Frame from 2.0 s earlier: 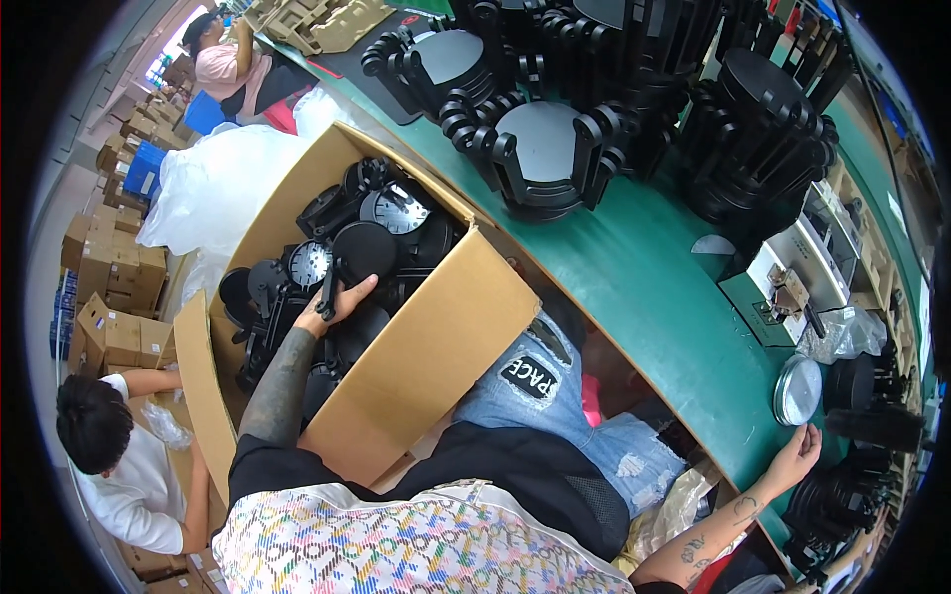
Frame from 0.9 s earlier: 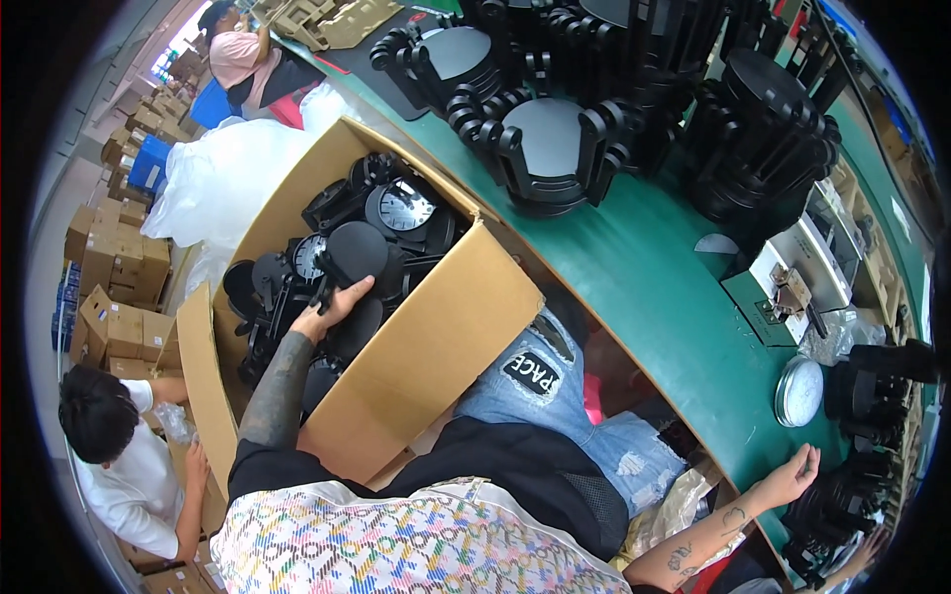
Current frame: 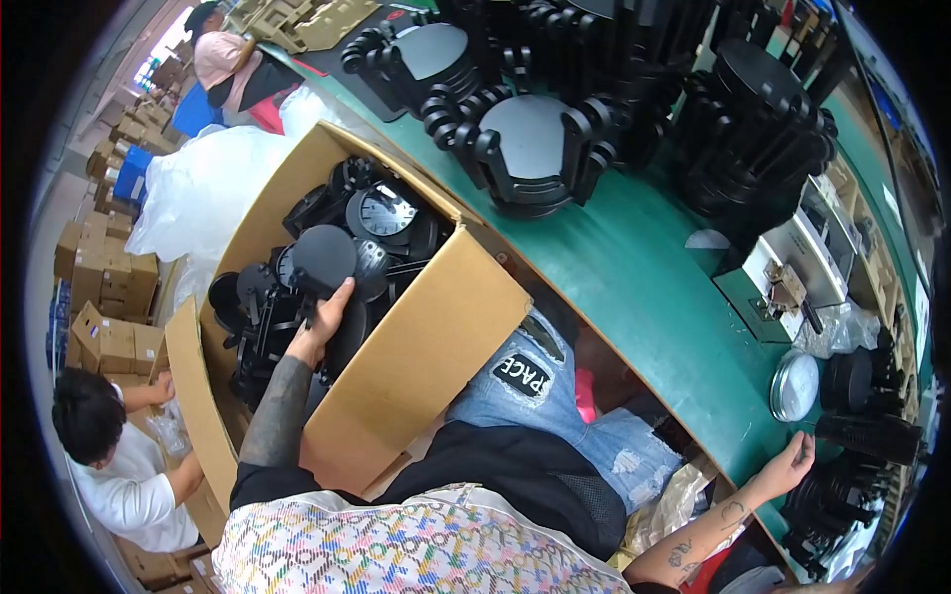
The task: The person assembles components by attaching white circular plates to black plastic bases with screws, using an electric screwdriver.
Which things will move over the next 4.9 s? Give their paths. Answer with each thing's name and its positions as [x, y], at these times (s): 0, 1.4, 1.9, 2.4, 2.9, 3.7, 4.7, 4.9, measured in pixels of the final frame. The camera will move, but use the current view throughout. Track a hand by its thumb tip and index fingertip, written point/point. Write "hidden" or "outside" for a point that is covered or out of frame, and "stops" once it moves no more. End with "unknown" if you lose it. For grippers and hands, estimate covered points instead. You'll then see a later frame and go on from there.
black round plastic base with arm: [324, 257] [742, 427] [754, 453] stops
black round plastic base with arm: hidden [617, 495] [621, 465] [686, 418] [712, 396] [724, 404] stops
black round plastic base with arm: hidden hidden hidden [625, 437] [624, 403] [654, 340] [684, 351] [684, 351]
black round plastic base with arm: hidden [540, 483] [535, 457] [544, 454] [524, 428] [543, 362] [597, 288] [619, 288]
left hand: [351, 277]/[351, 282] [598, 485]/[585, 462] [604, 460]/[602, 447] [621, 436]/[631, 413] [578, 414]/[609, 394] [547, 335]/[579, 314] [557, 393]/[583, 374] [582, 356]/[603, 313]
right hand: [802, 436]/[808, 437] [739, 461]/[755, 452] [735, 443]/[758, 441] [712, 432]/[733, 412] [710, 392]/[733, 378] [659, 363]/[670, 336] [601, 339]/[597, 284] [619, 350]/[622, 304]

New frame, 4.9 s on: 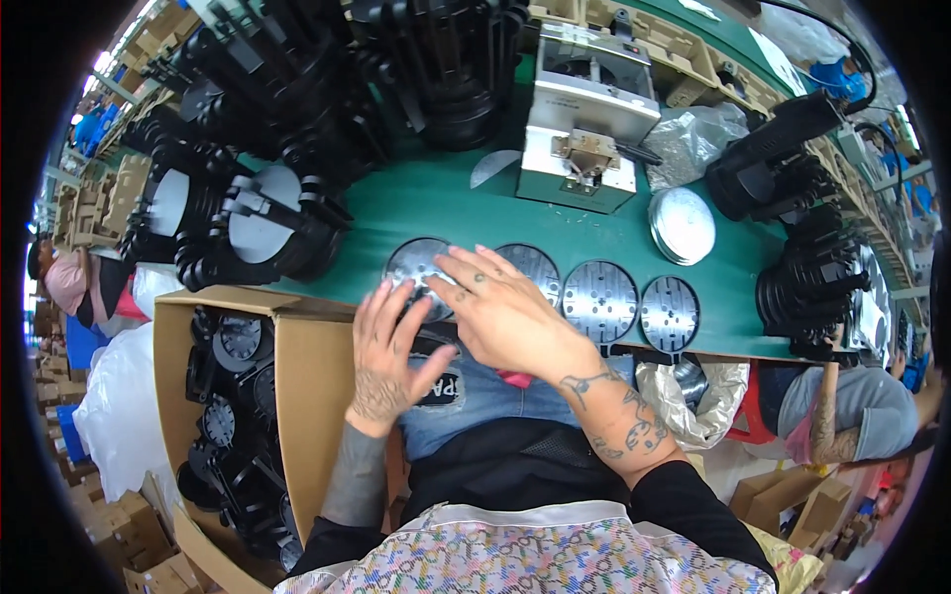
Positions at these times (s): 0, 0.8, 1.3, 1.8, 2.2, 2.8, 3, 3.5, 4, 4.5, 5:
white circular plate: hidden [673, 219] [684, 251] [667, 302] stops
white circular plate: hidden hidden hidden [671, 220] [671, 220] [672, 218] [676, 224] [600, 293] [597, 296] stops
white circular plate: hidden hidden hidden hidden hidden hidden hidden [673, 221] [673, 221] [676, 219] [533, 288]
left hand: [443, 349]/[426, 304] [509, 348]/[475, 278] [640, 365]/[645, 307] [635, 364]/[648, 298] [640, 365]/[651, 301] [597, 364]/[599, 304] [580, 360]/[574, 294] [582, 358]/[577, 286] [584, 360]/[576, 280] [555, 355]/[543, 292] [514, 352]/[481, 268]
right hand: [464, 322]/[435, 284] [646, 291]/[671, 261] [682, 284]/[684, 267] [652, 348]/[660, 319] [659, 340]/[662, 311] [663, 261]/[676, 236] [673, 265]/[679, 249] [635, 298]/[636, 299] [610, 325]/[626, 304] [664, 255]/[672, 235] [553, 256]/[553, 241]

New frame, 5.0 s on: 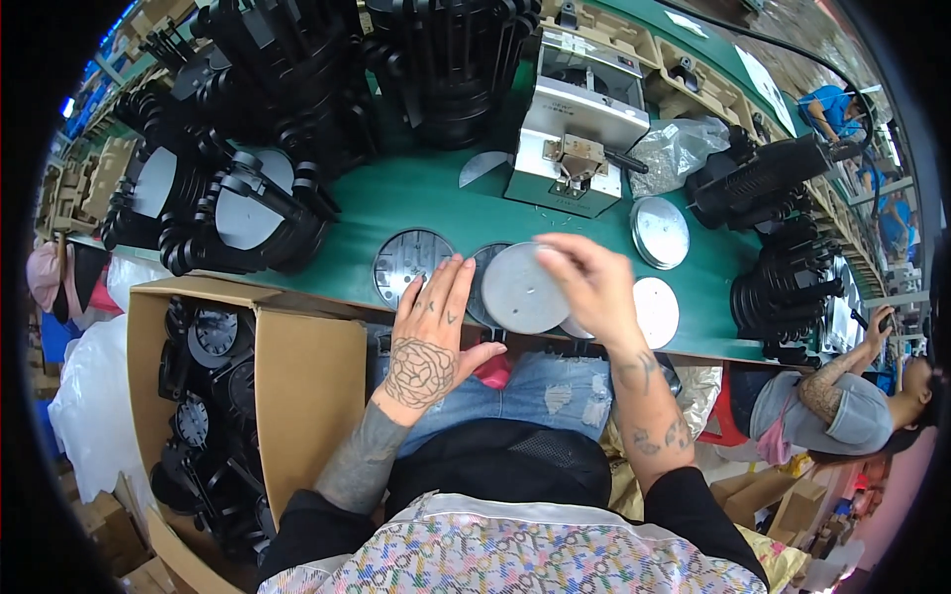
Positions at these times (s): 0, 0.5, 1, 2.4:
white circular plate: [526, 288] [503, 286] [504, 284] [510, 279]
white circular plate: [660, 232] [660, 232] [660, 232] [425, 269]
left hand: [501, 351]/[474, 266] [500, 355]/[485, 275] [501, 352]/[484, 275] [428, 336]/[401, 274]
right hand: [547, 257]/[546, 243] [525, 327]/[522, 294] [530, 320]/[522, 291] [439, 324]/[431, 298]

